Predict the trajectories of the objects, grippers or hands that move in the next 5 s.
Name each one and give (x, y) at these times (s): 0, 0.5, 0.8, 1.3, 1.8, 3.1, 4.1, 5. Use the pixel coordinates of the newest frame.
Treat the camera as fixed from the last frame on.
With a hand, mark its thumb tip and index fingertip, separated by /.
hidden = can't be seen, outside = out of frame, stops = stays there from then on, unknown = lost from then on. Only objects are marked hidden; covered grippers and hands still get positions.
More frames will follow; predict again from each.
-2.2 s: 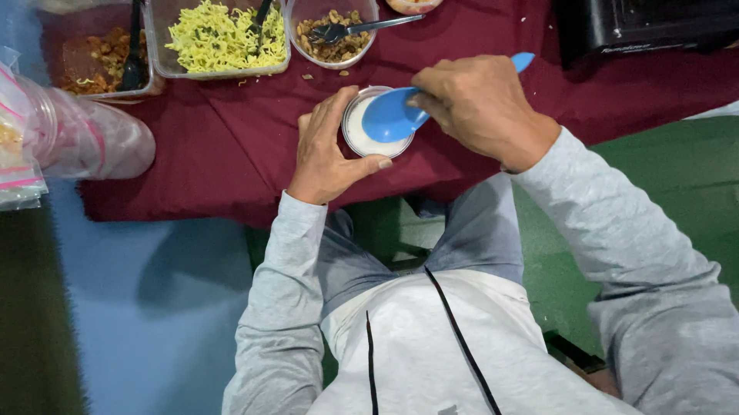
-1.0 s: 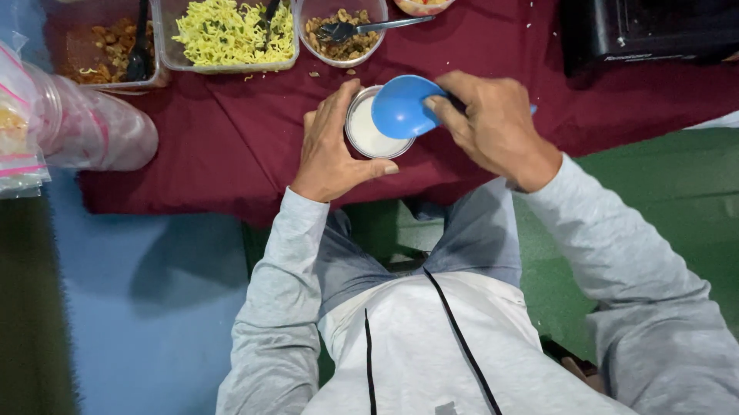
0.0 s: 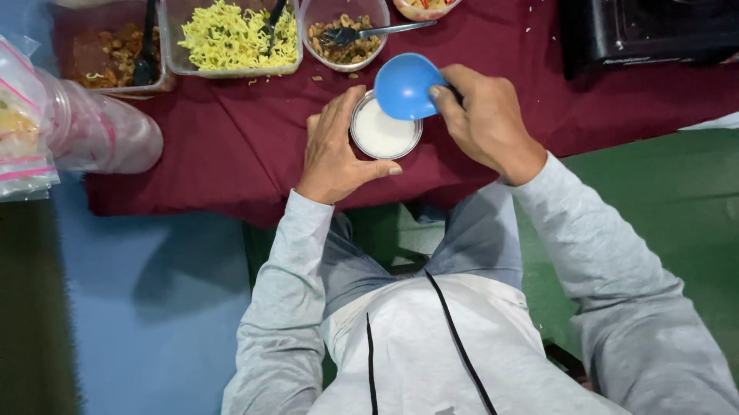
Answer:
blue plastic rice paddle: (432, 93) (452, 109) (456, 113) (445, 116) (422, 115) (423, 123) (442, 137) (429, 112)
clear plastic cup of white rice: (386, 124) (384, 125) (385, 127) (392, 129) (393, 128) (396, 135) (408, 142) (410, 140)
left hand: (401, 172)/(362, 91) (397, 172)/(363, 90) (399, 177)/(362, 89) (401, 182)/(363, 90) (401, 176)/(372, 97) (404, 185)/(375, 97) (420, 186)/(389, 106) (416, 187)/(381, 101)
right hand: (437, 90)/(440, 92) (459, 123)/(450, 105) (460, 121)/(449, 108) (452, 115)/(453, 107) (426, 110)/(440, 113) (421, 119)/(421, 108) (443, 132)/(457, 133) (430, 111)/(432, 107)

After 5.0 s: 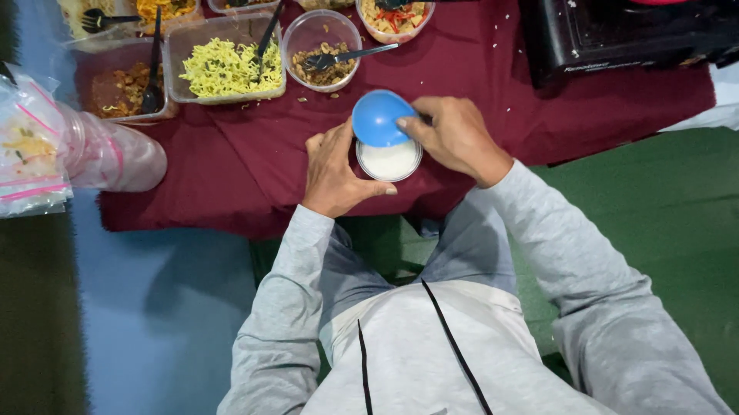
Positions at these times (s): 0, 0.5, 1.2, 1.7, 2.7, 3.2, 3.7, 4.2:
blue plastic rice paddle: (405, 123) (419, 147) (418, 124) (411, 121) (413, 135) (411, 124) (418, 130) (408, 131)
right hand: (405, 123)/(408, 119) (421, 147)/(419, 150) (418, 119)/(432, 119) (411, 119)/(414, 116) (414, 130)/(423, 131) (411, 119)/(413, 115) (420, 129)/(421, 125) (411, 127)/(422, 131)

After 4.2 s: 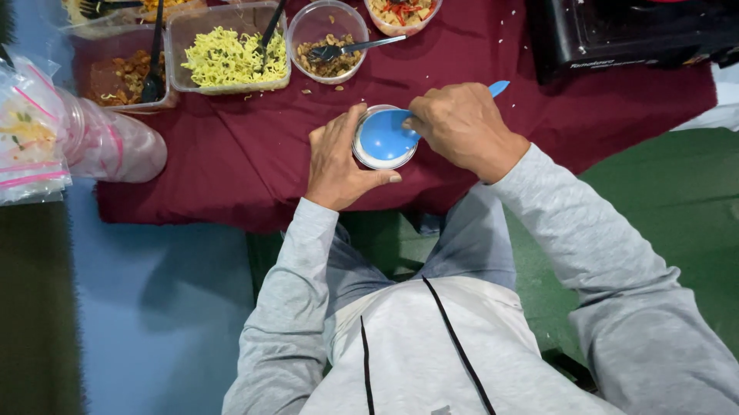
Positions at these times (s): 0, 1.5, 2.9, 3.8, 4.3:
blue plastic rice paddle: (412, 124) (416, 120) (402, 135) (418, 115) (462, 97)
right hand: (415, 121)/(427, 125) (412, 119)/(426, 114) (403, 126)/(414, 130) (420, 114)/(423, 111) (456, 114)/(462, 90)

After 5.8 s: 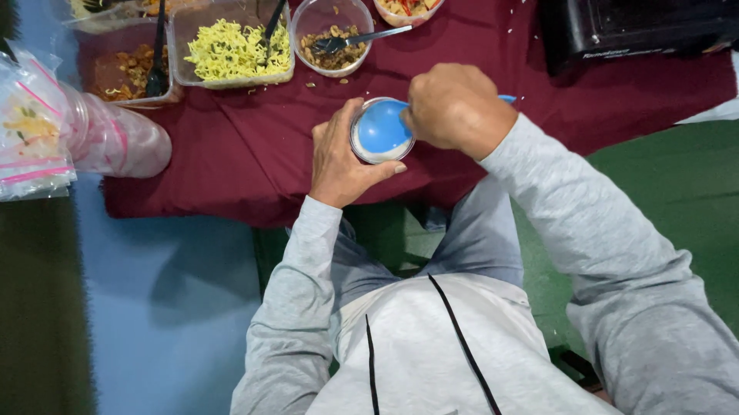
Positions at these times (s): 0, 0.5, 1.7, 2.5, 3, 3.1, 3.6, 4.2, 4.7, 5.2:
blue plastic rice paddle: (406, 120) (395, 124) (401, 102) (425, 117) (418, 135) (420, 135) (417, 135) (414, 114) (423, 120) (409, 128)
left hand: (405, 172)/(361, 102) (404, 172)/(359, 101) (400, 169)/(343, 95) (405, 189)/(367, 100) (407, 183)/(372, 105) (406, 182)/(372, 106) (406, 180)/(371, 105) (391, 168)/(351, 94) (403, 177)/(360, 98) (401, 173)/(362, 101)
right hand: (404, 110)/(426, 112) (411, 109)/(416, 123) (400, 95)/(414, 102) (431, 115)/(434, 110) (423, 134)/(437, 136) (425, 135)/(441, 137) (421, 132)/(436, 134) (413, 119)/(416, 123) (425, 115)/(433, 121) (412, 125)/(425, 127)

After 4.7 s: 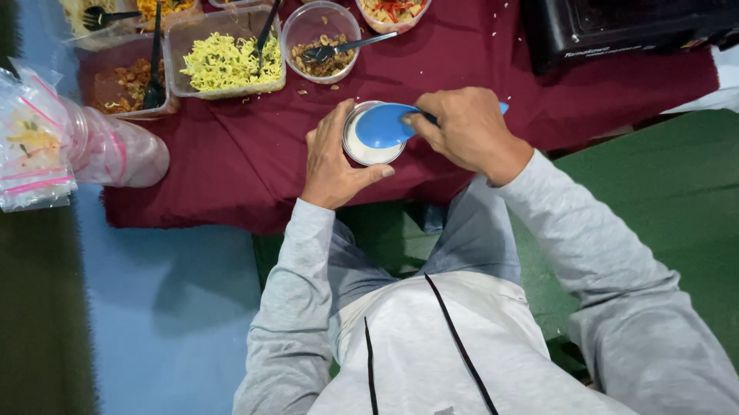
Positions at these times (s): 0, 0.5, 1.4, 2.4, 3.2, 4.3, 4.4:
blue plastic rice paddle: (411, 121) (399, 130) (411, 127) (397, 126) (399, 117) (398, 134) (398, 134)
left hand: (394, 177)/(349, 101) (392, 173)/(351, 105) (391, 174)/(341, 96) (391, 169)/(345, 103) (382, 165)/(332, 95) (394, 177)/(352, 106) (394, 175)/(353, 104)
right hand: (413, 116)/(421, 122) (401, 126)/(414, 128) (410, 129)/(415, 136) (393, 126)/(417, 123) (402, 118)/(408, 124) (401, 132)/(415, 136) (405, 130)/(415, 136)

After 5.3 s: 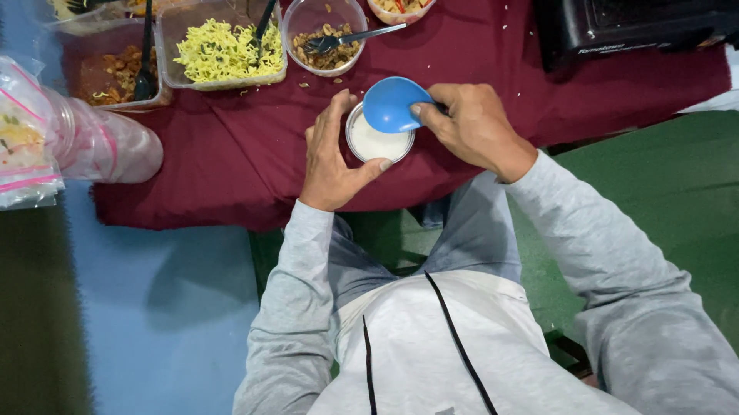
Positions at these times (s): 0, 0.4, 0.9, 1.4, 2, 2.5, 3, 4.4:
blue plastic rice paddle: (421, 110) (410, 127) (403, 103) (422, 116) (404, 125) (413, 114) (401, 107) (403, 106)
left hand: (391, 165)/(343, 93) (398, 172)/(356, 101) (397, 171)/(341, 95) (397, 173)/(346, 92) (396, 169)/(355, 101) (395, 165)/(355, 99) (389, 164)/(341, 92) (397, 173)/(337, 90)
right hand: (423, 109)/(424, 114) (410, 124)/(426, 127) (397, 99)/(418, 108) (423, 118)/(428, 123) (406, 122)/(420, 125) (416, 113)/(432, 119) (400, 106)/(412, 114) (402, 106)/(407, 113)

